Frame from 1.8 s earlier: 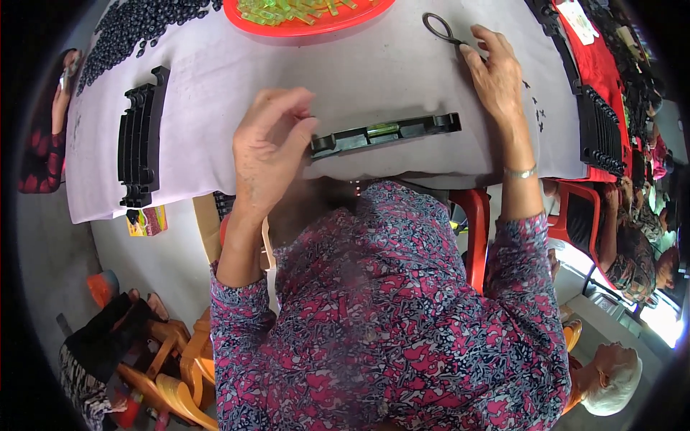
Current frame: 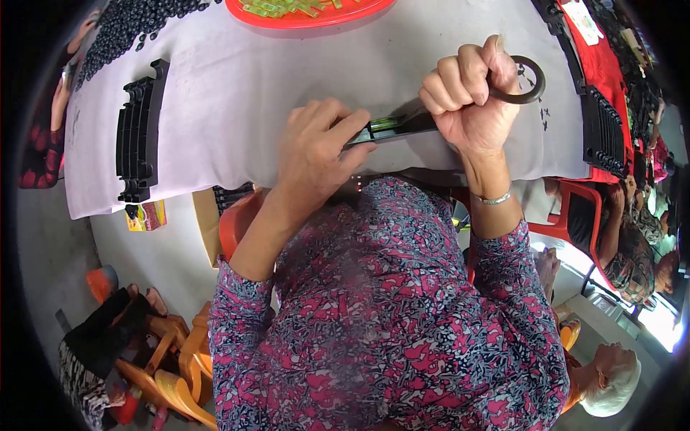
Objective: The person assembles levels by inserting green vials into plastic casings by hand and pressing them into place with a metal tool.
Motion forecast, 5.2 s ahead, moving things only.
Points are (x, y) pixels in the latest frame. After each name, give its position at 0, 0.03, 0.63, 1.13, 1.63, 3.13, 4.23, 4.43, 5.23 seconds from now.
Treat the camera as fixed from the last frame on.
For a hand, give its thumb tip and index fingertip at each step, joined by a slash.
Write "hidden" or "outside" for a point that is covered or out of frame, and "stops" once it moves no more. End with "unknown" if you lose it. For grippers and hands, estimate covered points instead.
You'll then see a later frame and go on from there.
black plastic level casing with green vial: (384, 128) (384, 128) (386, 129) (387, 126) (389, 128) (375, 126) (382, 113) (498, 42) (571, 81)
metal rod tool with loop handle: (474, 86) (474, 86) (469, 89) (470, 55) (455, 56) (453, 67) stops
left hand: (366, 148)/(365, 118) (366, 148)/(365, 118) (366, 144)/(365, 122) (358, 148)/(356, 120) (358, 151)/(354, 122) (334, 147)/(324, 116) (329, 137)/(320, 92) (322, 133)/(312, 83) (325, 130)/(325, 107)
right hand: (501, 38)/(484, 96) (501, 39)/(484, 98) (486, 39)/(476, 97) (451, 21)/(457, 47) (439, 34)/(448, 27) (403, 140)/(412, 112) (426, 135)/(429, 113) (522, 108)/(487, 95) (556, 103)/(548, 93)

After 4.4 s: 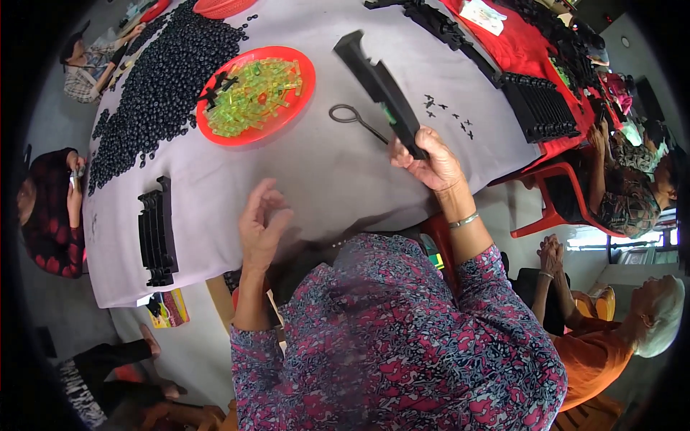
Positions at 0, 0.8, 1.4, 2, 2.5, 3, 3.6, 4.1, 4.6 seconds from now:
black plastic level casing with green vial: (384, 95) (472, 84) (531, 113) (529, 114) (404, 95) (317, 171) (315, 181) (320, 185) (309, 180)
left hand: (290, 214)/(274, 179) (294, 211)/(288, 195) (293, 210)/(289, 194) (293, 212)/(289, 194) (304, 213)/(293, 187) (295, 199)/(259, 171) (312, 204)/(294, 173) (312, 207)/(301, 178) (294, 196)/(285, 177)
right hand: (421, 136)/(396, 140) (471, 111)/(454, 107) (513, 131)/(507, 124) (515, 131)/(507, 126) (445, 122)/(439, 111) (349, 185)/(354, 166) (308, 109)/(310, 102) (243, 85)/(230, 86) (264, 95)/(258, 93)

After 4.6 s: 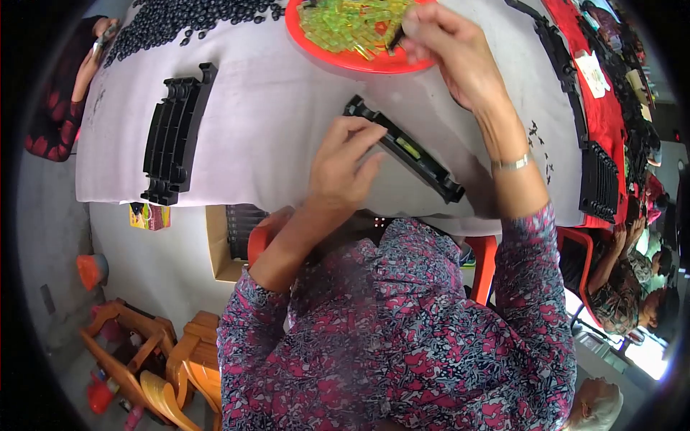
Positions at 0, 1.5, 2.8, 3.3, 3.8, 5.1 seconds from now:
black plastic level casing with green vial: (408, 149) (407, 151) (391, 170) (388, 171) (395, 165) (406, 159)
small black plastic clip: (396, 40) hidden hidden hidden hidden (410, 165)
left hand: (379, 155)/(382, 131) (383, 158)/(389, 130) (386, 188)/(388, 159) (383, 188)/(389, 169) (379, 184)/(397, 169) (389, 180)/(402, 165)
right hand: (408, 28)/(399, 22) (460, 170)/(463, 167) (428, 153)/(438, 147) (429, 154)/(441, 145) (432, 153)/(441, 143) (418, 177)/(414, 161)

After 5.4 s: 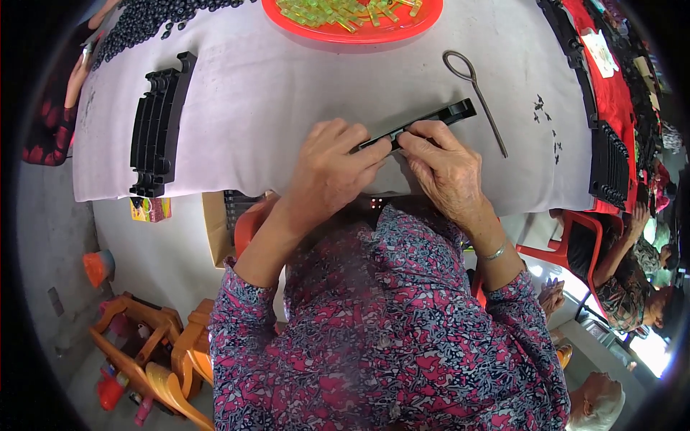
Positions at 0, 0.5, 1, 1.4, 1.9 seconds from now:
black plastic level casing with green vial: (395, 137) (395, 139) (394, 138) (396, 139) (400, 164)
small black plastic clip: (396, 142) (394, 143) (393, 143) (401, 141) (400, 163)
left hand: (375, 164)/(385, 145) (373, 166)/(384, 147) (370, 165)/(383, 147) (374, 164)/(374, 155) (358, 174)/(358, 165)
right hand: (407, 153)/(404, 141) (407, 154)/(403, 142) (406, 154)/(400, 144) (414, 151)/(414, 132) (437, 163)/(447, 142)

